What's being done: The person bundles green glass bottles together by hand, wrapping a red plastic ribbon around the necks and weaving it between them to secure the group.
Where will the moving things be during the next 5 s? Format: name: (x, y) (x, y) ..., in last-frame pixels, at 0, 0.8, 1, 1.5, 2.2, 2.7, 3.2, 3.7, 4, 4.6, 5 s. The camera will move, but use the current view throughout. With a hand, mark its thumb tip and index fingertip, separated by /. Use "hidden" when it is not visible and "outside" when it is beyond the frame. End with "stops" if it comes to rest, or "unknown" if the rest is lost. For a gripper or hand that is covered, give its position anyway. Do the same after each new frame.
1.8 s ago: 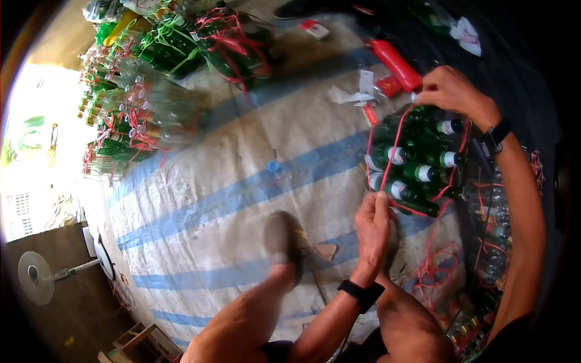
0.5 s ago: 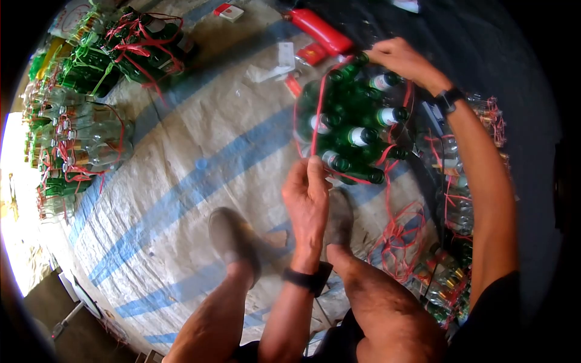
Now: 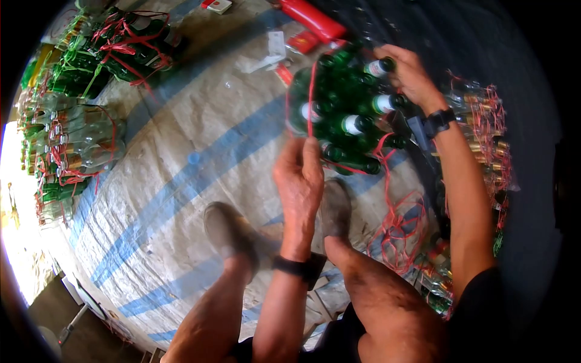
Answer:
red plastic ribbon: (311, 100) (310, 104) (309, 105) (307, 108) (349, 171) (380, 151) stops
left hand: (311, 138)/(316, 143) (312, 132)/(316, 140) (311, 133)/(316, 141) (313, 132)/(320, 137) (370, 171)/(353, 147) (366, 168)/(355, 146) (365, 168)/(355, 148) (366, 168)/(357, 149) (366, 168)/(357, 148) (365, 166)/(355, 147) (364, 171)/(353, 147)
right hand: (377, 47)/(375, 58) (394, 78)/(386, 73) (396, 84)/(387, 75) (394, 89)/(387, 81) (392, 94)/(385, 85) (397, 123)/(393, 109) (383, 152)/(393, 127) (383, 152)/(390, 136) (387, 151)/(392, 139) (388, 151)/(394, 150) (389, 152)/(401, 164)

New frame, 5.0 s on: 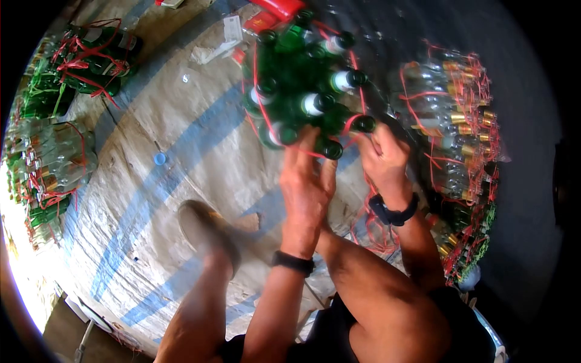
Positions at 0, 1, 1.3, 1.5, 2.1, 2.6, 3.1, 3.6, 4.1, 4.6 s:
red plastic ribbon: (348, 124) (344, 125) (343, 127) (342, 129) (347, 141) (350, 142) (345, 138) (345, 142) (349, 140) (350, 138)
left hand: (331, 152)/(315, 127) (328, 146)/(315, 126) (324, 149)/(311, 127) (322, 153)/(304, 131) (344, 160)/(337, 127) (353, 152)/(337, 120) (365, 146)/(344, 110) (356, 141)/(349, 132) (352, 140)/(344, 116) (352, 140)/(342, 114)
right hand: (358, 128)/(373, 140) (353, 130)/(365, 140) (350, 133)/(359, 137) (351, 136)/(359, 139) (354, 137)/(359, 134) (364, 156)/(363, 145) (354, 159)/(359, 155) (349, 128)/(342, 123) (350, 116)/(361, 109) (354, 111)/(364, 108)

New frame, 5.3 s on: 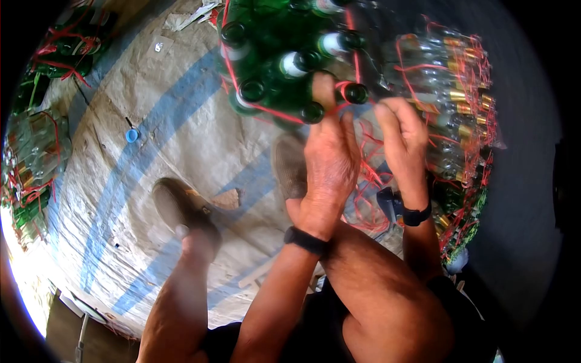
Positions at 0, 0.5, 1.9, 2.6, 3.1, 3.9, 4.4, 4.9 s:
red plastic ribbon: (343, 104) (340, 105) (336, 108) (328, 116) (327, 118) (326, 109) (338, 95) (336, 85)
left hand: (344, 112)/(326, 78) (349, 129)/(347, 119) (335, 123)/(334, 130) (318, 119)/(316, 132) (319, 123)/(317, 131) (323, 118)/(338, 124) (329, 116)/(346, 122) (325, 115)/(343, 123)
right hand: (379, 102)/(377, 111) (369, 143)/(364, 148) (387, 157)/(387, 146) (340, 96)/(325, 93) (337, 99)/(323, 94) (334, 91)/(323, 84) (353, 75)/(343, 67) (358, 69)/(337, 47)

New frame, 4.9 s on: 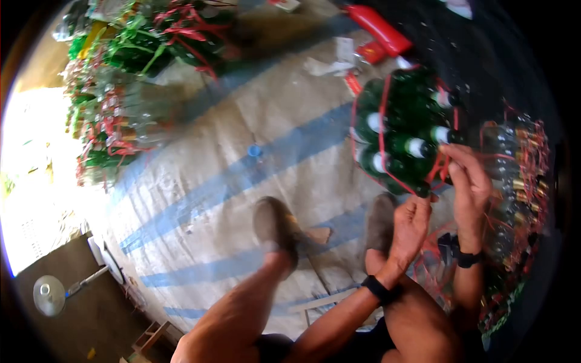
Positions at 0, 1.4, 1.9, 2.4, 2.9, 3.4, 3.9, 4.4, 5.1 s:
red plastic ribbon: (438, 171) (428, 174) (427, 175) (424, 173) (424, 175) (426, 173) (428, 170) (429, 171) (432, 173)
left hand: (425, 190)/(434, 199) (426, 187)/(436, 199) (425, 187)/(434, 202) (424, 187)/(429, 206) (418, 193)/(427, 204) (418, 208)/(424, 208) (418, 210)/(422, 210) (416, 216)/(418, 210) (424, 196)/(424, 199)
right hand: (455, 164)/(446, 145) (434, 155)/(427, 131) (433, 153)/(424, 130) (427, 154)/(418, 131) (429, 152)/(419, 133) (429, 155)/(419, 134) (439, 176)/(423, 137) (436, 172)/(425, 140) (432, 167)/(426, 144)

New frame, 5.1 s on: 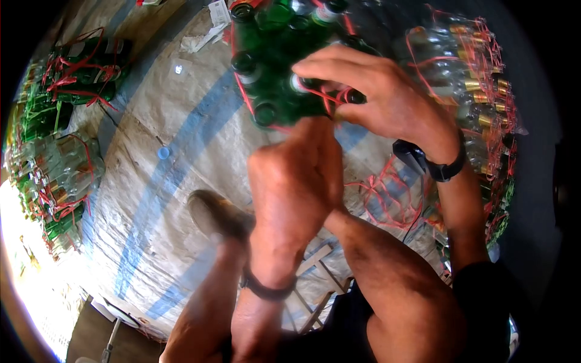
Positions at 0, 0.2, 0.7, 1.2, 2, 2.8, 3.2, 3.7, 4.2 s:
red plastic ribbon: (328, 100) (329, 100) (329, 102) (329, 102) (327, 103) (327, 105) (327, 106) (328, 105) (311, 124)
left hand: (327, 133)/(326, 138) (305, 106)/(306, 101) (294, 103)/(292, 96) (289, 110)/(288, 102) (288, 123)/(288, 112) (301, 137)/(299, 132) (301, 137)/(306, 136) (300, 137)/(303, 137) (296, 126)/(300, 124)
right hand: (333, 93)/(303, 67) (332, 92)/(303, 68) (329, 92)/(303, 67) (331, 95)/(304, 68) (335, 94)/(302, 67) (339, 99)/(301, 68) (340, 99)/(298, 69) (341, 99)/(298, 68) (333, 93)/(287, 78)

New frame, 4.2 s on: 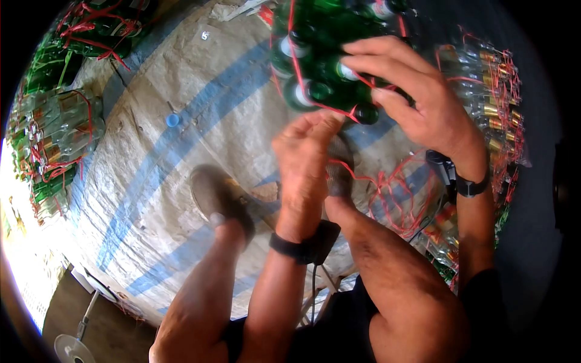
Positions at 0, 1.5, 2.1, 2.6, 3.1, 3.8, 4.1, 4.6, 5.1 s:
red plastic ribbon: (354, 113) (354, 110) (354, 107) (354, 106) (356, 103) (364, 95) (365, 92) stops
left hand: (335, 112)/(337, 112) (325, 97)/(330, 114) (335, 98)/(338, 113) (339, 103)/(342, 105) (341, 102)/(344, 106) (344, 104)/(345, 104) (345, 106)/(347, 101) (345, 104)/(345, 99) (344, 103)/(349, 96)
right hand: (384, 87)/(350, 60) (366, 82)/(365, 75) (376, 92)/(370, 85) (383, 94)/(368, 84) (382, 87)/(374, 80) (384, 73)/(390, 64) (388, 68)/(389, 57) (386, 49)/(383, 40) (370, 38)/(363, 31)

